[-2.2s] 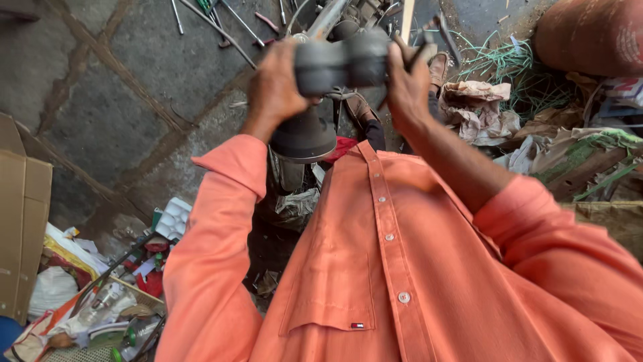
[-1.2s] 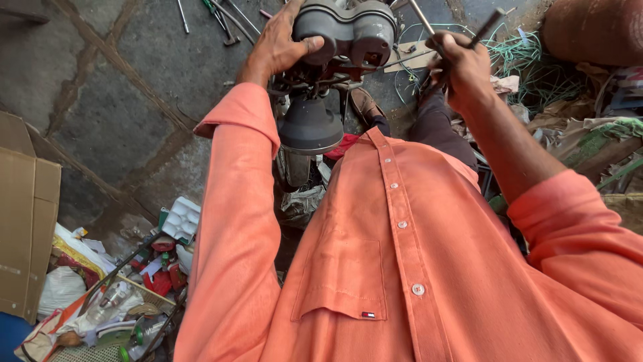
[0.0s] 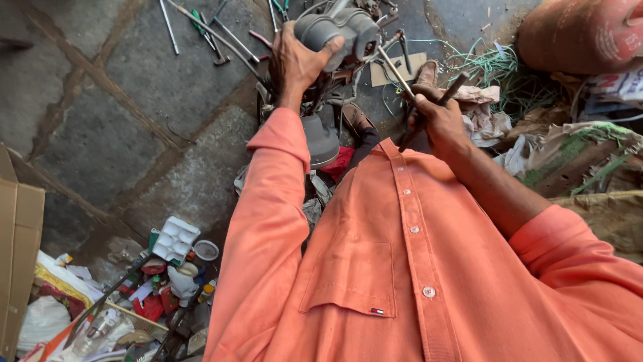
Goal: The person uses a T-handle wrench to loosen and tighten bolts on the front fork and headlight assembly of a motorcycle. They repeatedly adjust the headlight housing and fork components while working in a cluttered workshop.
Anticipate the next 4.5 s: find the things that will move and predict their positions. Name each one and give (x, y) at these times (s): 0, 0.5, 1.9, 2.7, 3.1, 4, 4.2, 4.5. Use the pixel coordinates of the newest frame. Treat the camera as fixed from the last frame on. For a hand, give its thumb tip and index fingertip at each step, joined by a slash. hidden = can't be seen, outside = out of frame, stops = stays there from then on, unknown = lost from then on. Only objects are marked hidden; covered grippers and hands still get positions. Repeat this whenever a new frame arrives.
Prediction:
grey twin-pod instrument cluster: (337, 35) (355, 39) (233, 106) (244, 116) (243, 101) (243, 128) stops
steel T-handle socket wrench: (407, 88) (412, 80) (407, 72) (402, 82) (406, 74) (419, 75) (422, 75) (432, 74)
dark grey round headlight housing: (318, 143) (318, 143) (318, 143) (318, 143) (318, 143) (297, 146) (297, 146) (296, 151)
left hand: (340, 44)/(295, 23) (372, 68)/(323, 37) (236, 128)/(227, 144) (263, 148)/(234, 151) (257, 126)/(215, 136) (324, 146)/(300, 165) (320, 143)/(294, 167) (316, 150)/(287, 164)
right hand: (420, 99)/(412, 89) (425, 93)/(417, 81) (436, 95)/(427, 84) (427, 98)/(421, 90) (430, 82)/(423, 78) (445, 71)/(435, 70) (451, 73)/(442, 74) (461, 72)/(451, 74)

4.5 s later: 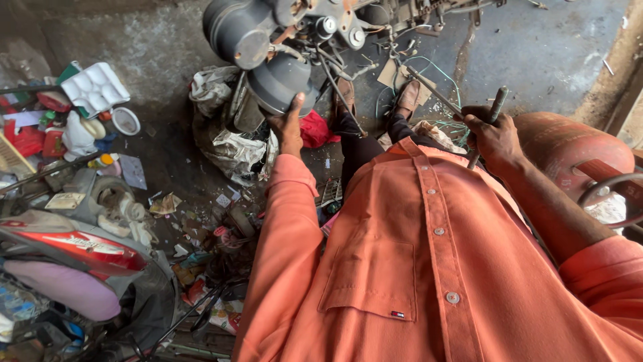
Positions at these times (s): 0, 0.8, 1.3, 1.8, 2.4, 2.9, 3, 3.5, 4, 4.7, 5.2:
steel T-handle socket wrench: (447, 101) (445, 99) (435, 105) (395, 128) (371, 134) (352, 125) (353, 125) (369, 145) (448, 171) (500, 134) (522, 73)
dark grey round headlight housing: (281, 84) (279, 78) (286, 78) (293, 78) stops
left hand: (302, 96)/(264, 91) (280, 76)/(229, 60) (285, 68)/(236, 46) (269, 103)/(286, 102) (345, 108)/(343, 99) (342, 103)/(334, 94) (342, 103)/(334, 95) (329, 104)/(324, 98) (330, 106)/(328, 100) (368, 124)/(359, 123) (476, 31)/(466, 20)
right hand: (470, 116)/(461, 112) (471, 117)/(463, 112) (452, 125)/(447, 119) (414, 154)/(416, 144) (408, 145)/(417, 141) (403, 133)/(411, 132) (403, 132)/(411, 130) (428, 140)/(427, 146) (498, 170)/(498, 177) (556, 133)/(553, 134) (558, 46)/(560, 54)

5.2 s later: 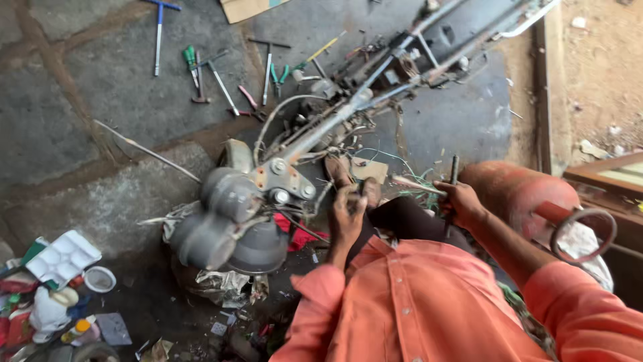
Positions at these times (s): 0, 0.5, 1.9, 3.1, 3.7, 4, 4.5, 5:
steel T-handle socket wrench: (427, 187) (445, 142) hidden (435, 2) (441, 2) stops
steel T-handle socket wrench with dark crossbar: (267, 68) (267, 68) (237, 66) outside (379, 74) (413, 116) (466, 141) (369, 172)
left hand: (365, 197)/(356, 188) (348, 80)/(337, 76) (260, 45)/(255, 47) (320, 3)/(316, 15) (399, 96)/(389, 100) (429, 143)/(404, 136) (348, 221)/(341, 214) (309, 202)/(303, 200)
right hand: (437, 182)/(441, 188) (412, 141)/(412, 144) (405, 76)/(403, 82) (430, 49)/(425, 57) (420, 56)/(404, 80) (397, 120)/(391, 130) (485, 147)/(475, 143) (394, 173)/(386, 170)

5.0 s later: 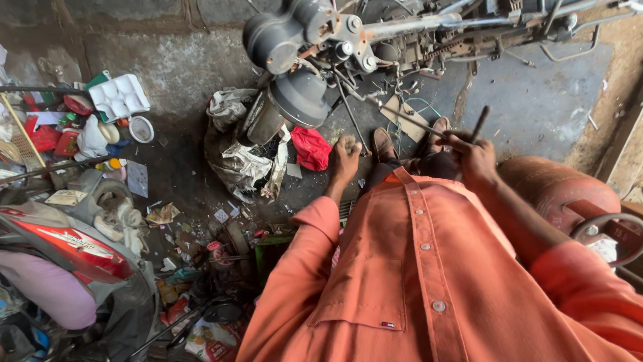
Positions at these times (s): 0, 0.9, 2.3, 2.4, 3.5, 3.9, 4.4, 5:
steel T-handle socket wrench with dark crossbar: (430, 129) (376, 141) (335, 154) (334, 154) (332, 161) (342, 160) (348, 163) (343, 160)
left hand: (358, 145)/(352, 142) (334, 118)/(316, 125) (300, 132)/(298, 125) (299, 132)/(297, 125) (370, 199)/(361, 203) (376, 186)/(368, 190) (374, 182)/(371, 182) (372, 183)/(366, 175)
right hand: (451, 139)/(445, 134) (415, 142)/(408, 140) (362, 170)/(364, 171) (360, 170)/(363, 171) (366, 159)/(365, 160) (381, 147)/(381, 155) (407, 156)/(397, 160) (377, 183)/(373, 179)

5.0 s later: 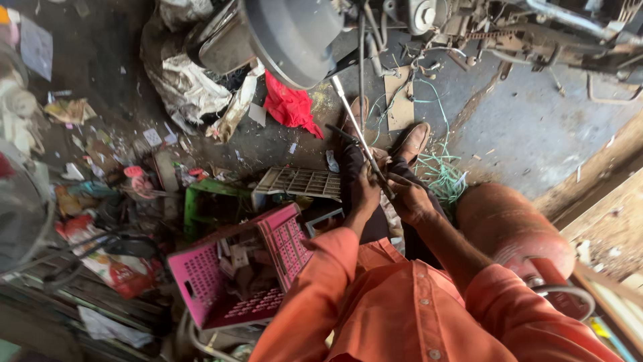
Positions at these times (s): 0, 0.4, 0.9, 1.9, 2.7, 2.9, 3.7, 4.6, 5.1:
steel T-handle socket wrench with dark crossbar: (358, 133) (359, 128) (362, 127) (369, 129) (374, 129) (374, 126) (368, 134) (366, 126) (369, 128)
left hand: (382, 178)/(378, 164) (403, 185)/(379, 159) (396, 183)/(379, 167) (376, 166)/(378, 158) (397, 196)/(381, 168) (399, 200)/(390, 175) (393, 205)/(386, 189) (384, 145)/(375, 138) (384, 139)/(392, 140)
right hand: (390, 182)/(384, 172) (394, 179)/(385, 168) (369, 152)/(364, 154) (401, 201)/(412, 199) (395, 170)/(389, 175) (397, 167)/(390, 173) (383, 152)/(377, 161) (412, 175)/(410, 169) (403, 157)/(392, 164)

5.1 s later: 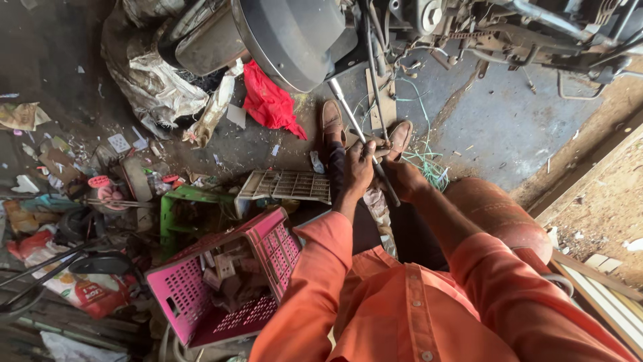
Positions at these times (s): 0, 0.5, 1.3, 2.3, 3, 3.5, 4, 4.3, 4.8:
left hand: (374, 139)/(381, 140) (368, 127)/(366, 126) (363, 126)/(361, 126) (359, 118)/(363, 120) (359, 115)/(364, 114) (352, 110)/(352, 106) (350, 110)/(355, 112) (355, 108)/(354, 103) (351, 105)/(355, 103)
right hand: (388, 156)/(377, 163) (386, 203)/(385, 184) (415, 155)/(401, 153) (409, 187)/(408, 181) (391, 182)/(385, 175) (408, 176)/(380, 177) (371, 185)/(365, 162) (393, 160)/(381, 166) (438, 151)/(393, 148)

